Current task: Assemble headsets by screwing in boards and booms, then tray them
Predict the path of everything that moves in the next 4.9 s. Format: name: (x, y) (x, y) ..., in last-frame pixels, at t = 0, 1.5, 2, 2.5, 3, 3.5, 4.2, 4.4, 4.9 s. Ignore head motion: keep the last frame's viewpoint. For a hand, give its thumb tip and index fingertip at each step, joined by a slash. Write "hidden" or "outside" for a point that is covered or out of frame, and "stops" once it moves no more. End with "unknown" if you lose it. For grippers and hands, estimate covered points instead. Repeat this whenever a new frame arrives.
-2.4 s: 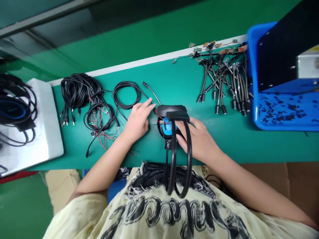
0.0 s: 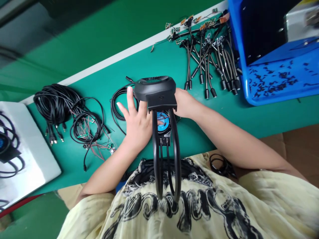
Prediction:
black and blue headset: (160, 123) (132, 57) (91, 30) outside stops
black and blue headset: (7, 146) (7, 146) (7, 146) outside (90, 152) (155, 123) (150, 127) stops
coiled black cable: (122, 106) (100, 67) (32, 28) (44, 24) stops
left hand: (163, 120)/(159, 98) (93, 65)/(92, 66) (43, 55)/(45, 68) (19, 174)/(25, 170) (42, 235)/(61, 210) (149, 136)/(157, 126) (148, 136)/(154, 125) (149, 135)/(156, 126) (152, 125)/(157, 123)
right hand: (162, 101)/(160, 99) (134, 56)/(128, 57) unknown

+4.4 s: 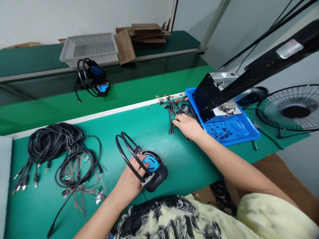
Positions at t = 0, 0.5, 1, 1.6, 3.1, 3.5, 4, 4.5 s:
flexible microphone boom: hidden (219, 111) (169, 127) (168, 130) (174, 116) (156, 108) (149, 127) (155, 130)
left hand: (144, 174)/(151, 164) (148, 164)/(152, 161) (127, 181)/(138, 174) (144, 169)/(143, 154) (126, 181)/(128, 175) (159, 151)/(158, 151) (154, 143)/(153, 147) (159, 150)/(158, 145)
right hand: (178, 123)/(175, 124) (219, 117)/(226, 105) (168, 123)/(168, 111) (165, 127)/(164, 115) (170, 114)/(172, 103) (155, 103)/(151, 90) (156, 140)/(156, 132) (165, 153)/(163, 149)

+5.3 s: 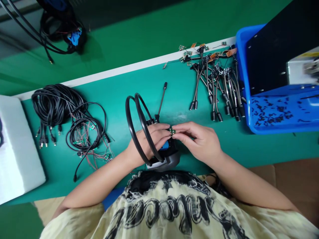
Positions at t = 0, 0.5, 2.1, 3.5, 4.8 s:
black and blue headset: (155, 138) (153, 140) (141, 138) (153, 136) (154, 136)
black electric screwdriver: hidden hidden hidden (267, 123) (277, 124)
left hand: (168, 139)/(172, 133) (166, 143)/(170, 138) (163, 143)/(168, 142) (165, 145)/(168, 145) (166, 144)/(169, 141)
right hand: (174, 135)/(173, 129) (171, 139)/(167, 135) unknown

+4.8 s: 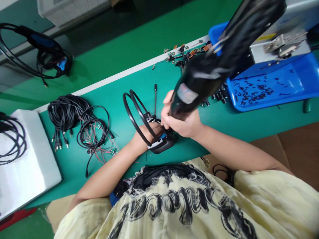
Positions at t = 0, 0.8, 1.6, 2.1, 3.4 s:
black and blue headset: (152, 127) (153, 129) (151, 133) (151, 134) (146, 139)
flexible microphone boom: (156, 101) (155, 92) (203, 133) (200, 140) (195, 134)
left hand: (163, 132)/(166, 130) (160, 137)/(162, 137) (164, 142)/(168, 131) (161, 148)/(169, 137) (162, 146)/(171, 139)
right hand: (161, 118)/(167, 101) (158, 110)/(150, 110) (192, 136)/(176, 131) (185, 143)/(173, 136) (182, 144)/(176, 135)

